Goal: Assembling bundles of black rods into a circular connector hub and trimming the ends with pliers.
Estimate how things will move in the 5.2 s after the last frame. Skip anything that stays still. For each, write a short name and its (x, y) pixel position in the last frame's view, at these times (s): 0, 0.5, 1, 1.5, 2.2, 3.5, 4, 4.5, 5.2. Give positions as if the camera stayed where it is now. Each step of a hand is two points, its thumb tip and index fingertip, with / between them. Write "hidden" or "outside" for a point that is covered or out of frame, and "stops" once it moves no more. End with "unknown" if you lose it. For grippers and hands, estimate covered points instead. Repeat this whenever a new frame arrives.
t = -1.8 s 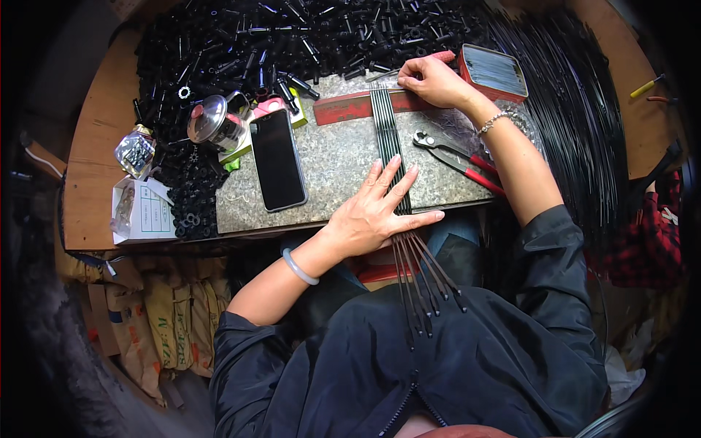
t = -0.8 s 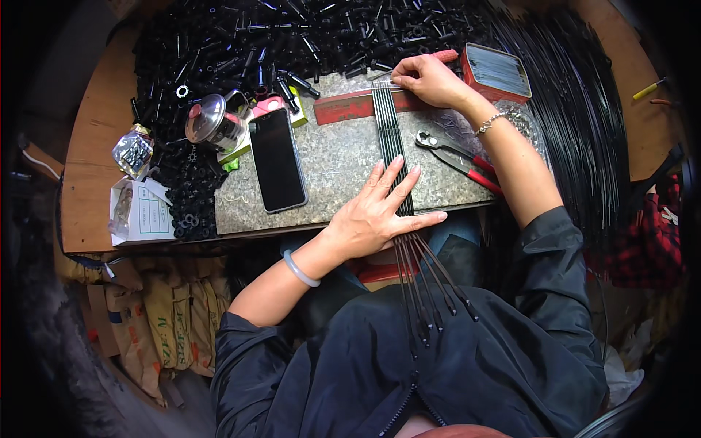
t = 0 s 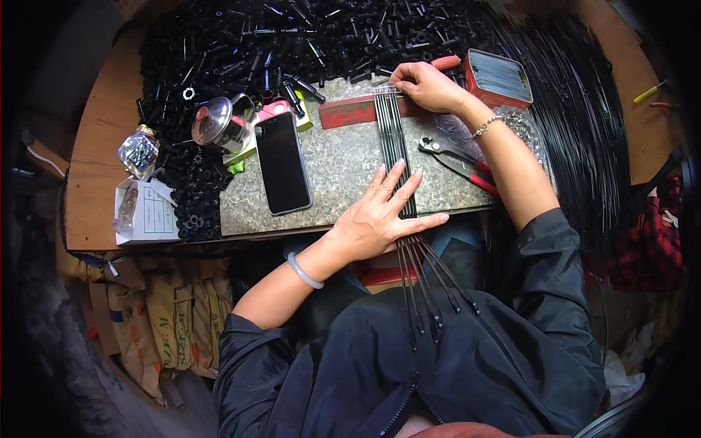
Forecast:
bundle of black rods: (403, 199) (404, 198) (404, 199) (404, 200) (409, 201) (422, 231) (423, 228) (430, 234) (428, 221)
thin metal wire: (387, 91) (393, 91) (394, 92) (398, 92) (408, 111) hidden hidden hidden hidden
right hand: (394, 84)/(395, 85) (407, 81)/(408, 81) (418, 86)/(419, 86) (414, 74)/(412, 67) (511, 65)/(512, 63) (509, 289)/(512, 291) unknown

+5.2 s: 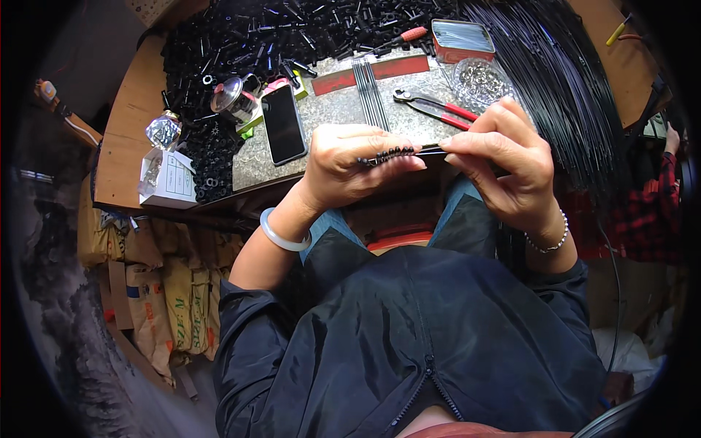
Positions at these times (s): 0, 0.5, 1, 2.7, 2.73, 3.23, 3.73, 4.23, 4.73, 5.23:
bundle of black rods: (377, 118) (376, 118) (374, 118) (369, 117) (369, 116) (367, 117) (370, 111) (562, 173) (458, 233) (422, 184)
thin metal wire: (434, 151) (429, 146) (426, 146) (395, 158) (395, 157) (389, 161) (416, 152) (650, 193) hidden hidden
right hand: (454, 158)/(453, 144) (457, 146)/(450, 133) (455, 144)/(447, 131) (426, 166)/(411, 149) (426, 165)/(410, 149) (421, 161)/(402, 148) (405, 186)/(408, 110) (577, 157)/(544, 170) (369, 249)/(367, 212) (399, 209)/(394, 212)

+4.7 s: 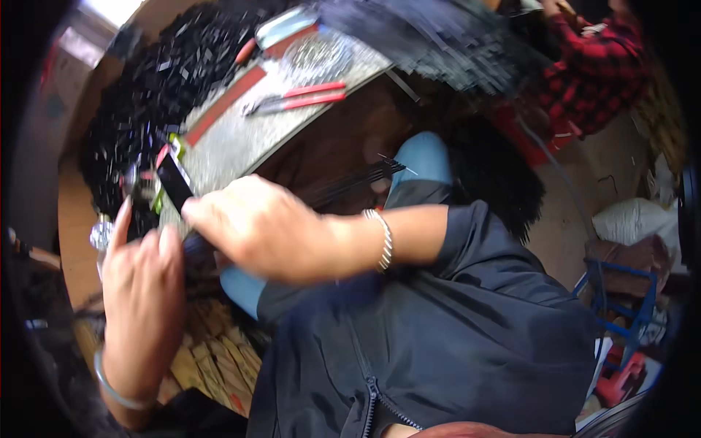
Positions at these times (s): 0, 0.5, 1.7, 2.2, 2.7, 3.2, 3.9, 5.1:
bundle of black rods: (312, 199) (298, 174) (321, 243) (323, 235) (320, 248) (320, 271) (320, 265) (320, 264)
thin metal wire: hidden hidden (283, 161) (292, 157) (286, 171) (277, 197) (276, 196) (278, 191)
thin metal wire: hidden hidden (278, 156) (285, 153) (280, 167) (272, 190) stops
black tubular connector hub: hidden hidden hidden hidden (207, 134) (229, 222) (246, 190) (254, 189)
black stepped connector hub: hidden hidden hidden hidden (200, 139) (211, 216) (227, 200) (226, 204)
left hand: (166, 257)/(170, 253) (208, 178)/(168, 122) (171, 140)/(170, 134) (236, 81)/(229, 77) (212, 129)/(225, 131) (214, 213)/(236, 198) (239, 184)/(254, 187) (248, 189)/(263, 182)
right hand: (231, 253)/(205, 222) (289, 207)/(289, 211) (282, 169)/(283, 194) (289, 165)/(289, 191) (287, 179)/(295, 188) (280, 212)/(288, 214) (281, 209)/(282, 214) (279, 206)/(279, 212)

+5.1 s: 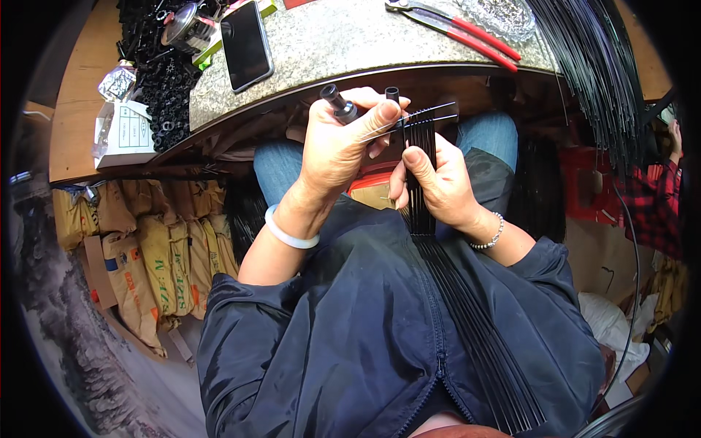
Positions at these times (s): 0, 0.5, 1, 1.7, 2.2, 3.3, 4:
black tubular connector hub: (393, 107) (388, 111) (387, 114) (392, 106) (380, 117) (385, 106) (387, 109)
black stepped connector hub: (340, 104) (322, 130) (333, 125) (344, 112) (331, 123) (331, 156) (355, 64)
left hand: (392, 106)/(403, 104) (367, 129)/(388, 103) (390, 136)/(392, 107) (390, 126)/(394, 119) (378, 135)/(382, 129) (375, 135)/(367, 126) (346, 57)/(381, 57)
right hand: (414, 147)/(393, 146) (404, 151)/(386, 128) (416, 143)/(388, 153) (429, 129)/(387, 165) (418, 132)/(369, 178) (418, 126)/(392, 178) (417, 131)/(392, 181)

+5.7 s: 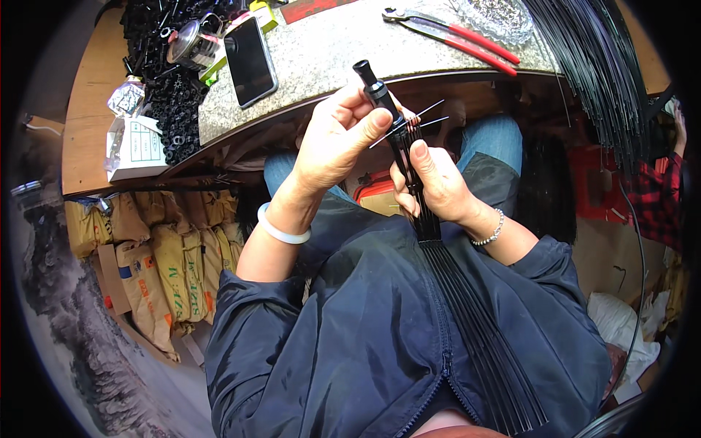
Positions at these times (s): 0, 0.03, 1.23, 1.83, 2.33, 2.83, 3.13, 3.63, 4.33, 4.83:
bundle of black rods: (430, 243) (431, 243) (430, 245) (429, 241) (429, 247) (397, 192) (407, 170) (369, 103) (354, 130) (356, 130)
thin metal wire: (422, 125) (422, 124) (439, 131) (437, 128) (443, 143) hidden hidden hidden hidden hidden
thin metal wire: (407, 123) (408, 122) (429, 133) (428, 131) (435, 147) (431, 72) (427, 34) (420, 80) (397, 85) (381, 82)
black stepped connector hub: (376, 91) (376, 90) (411, 108) (408, 107) (412, 132) (343, 38) (401, 10) (382, 34) (346, 43) (339, 42)
left hand: (385, 115)/(395, 105) (387, 114)/(397, 105) (408, 169)/(414, 114) (412, 166)/(416, 119) (401, 174)/(409, 134) (320, 71)/(375, 52) (372, 172)/(321, 96) (396, 97)/(363, 54) (354, 90)/(340, 64) (347, 88)/(334, 59)
right hand: (424, 139)/(399, 189) (423, 138)/(400, 189) (440, 152)/(414, 201) (434, 149)/(409, 200) (433, 167)/(404, 203) (385, 85)/(367, 139) (421, 67)/(387, 106) (387, 99)/(361, 103) (382, 108)/(367, 104) (376, 101)/(366, 95)

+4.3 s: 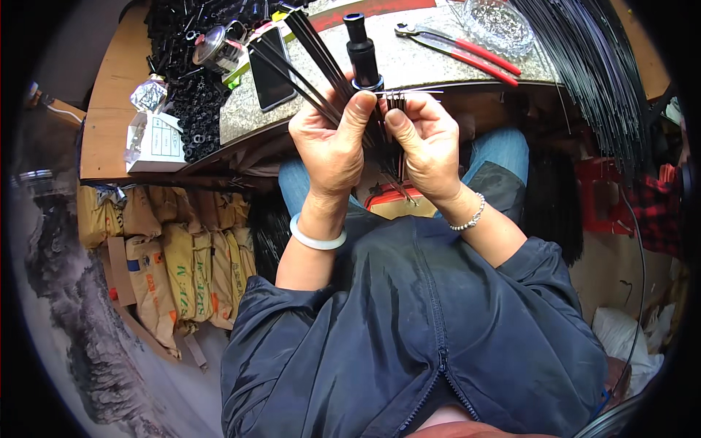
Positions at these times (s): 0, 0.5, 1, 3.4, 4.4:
bundle of black rods: (367, 131) (369, 131) (368, 131) (351, 127) (344, 127)
thin metal wire: (405, 92) (391, 90) (388, 90) (365, 96) (360, 100)
black stepped connector hub: (361, 55) (356, 54) (351, 57) (330, 62) (320, 70)
left hand: (368, 95)/(356, 73) (362, 93)/(351, 68) (369, 96)/(357, 70) (346, 97)/(345, 72) (346, 110)/(343, 77)
right hand: (392, 112)/(379, 109) (387, 107)/(378, 101) (380, 110)/(382, 100) (366, 116)/(367, 112) (365, 126)/(364, 111)

